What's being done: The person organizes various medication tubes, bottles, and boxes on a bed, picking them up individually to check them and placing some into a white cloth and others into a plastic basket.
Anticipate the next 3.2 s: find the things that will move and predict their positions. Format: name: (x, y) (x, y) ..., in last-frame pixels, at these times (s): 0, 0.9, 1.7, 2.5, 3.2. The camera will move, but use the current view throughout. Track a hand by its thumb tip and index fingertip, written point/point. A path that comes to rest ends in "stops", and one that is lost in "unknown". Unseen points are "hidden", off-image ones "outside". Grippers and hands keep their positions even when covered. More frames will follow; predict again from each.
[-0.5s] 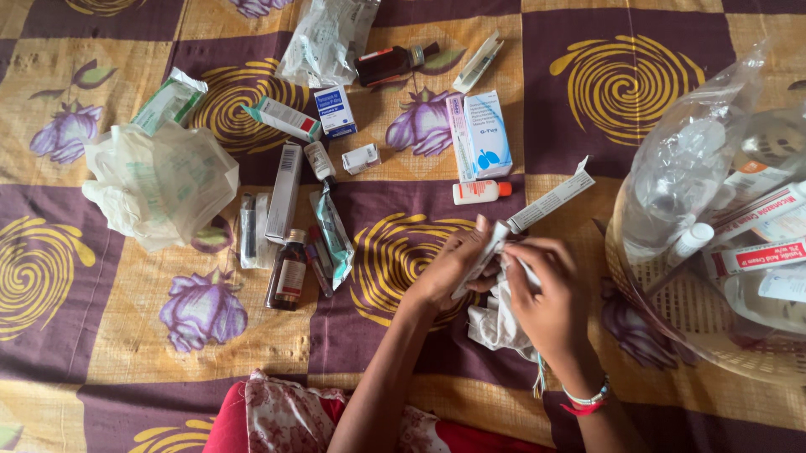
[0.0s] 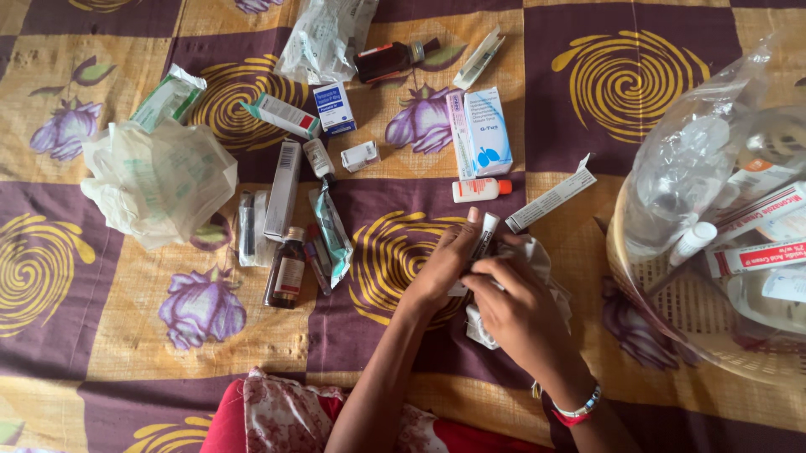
small white ointment tube: (477, 253) (492, 273) (501, 267) (489, 261) (499, 265)
left hand: (475, 212)/(513, 244) (505, 229)/(518, 253) (514, 239)/(525, 251) (491, 222)/(513, 244) (509, 239)/(519, 252)
right hand: (476, 293)/(470, 278) (509, 265)/(511, 248) (530, 257)/(527, 241) (508, 275)/(493, 238) (520, 254)/(518, 229)

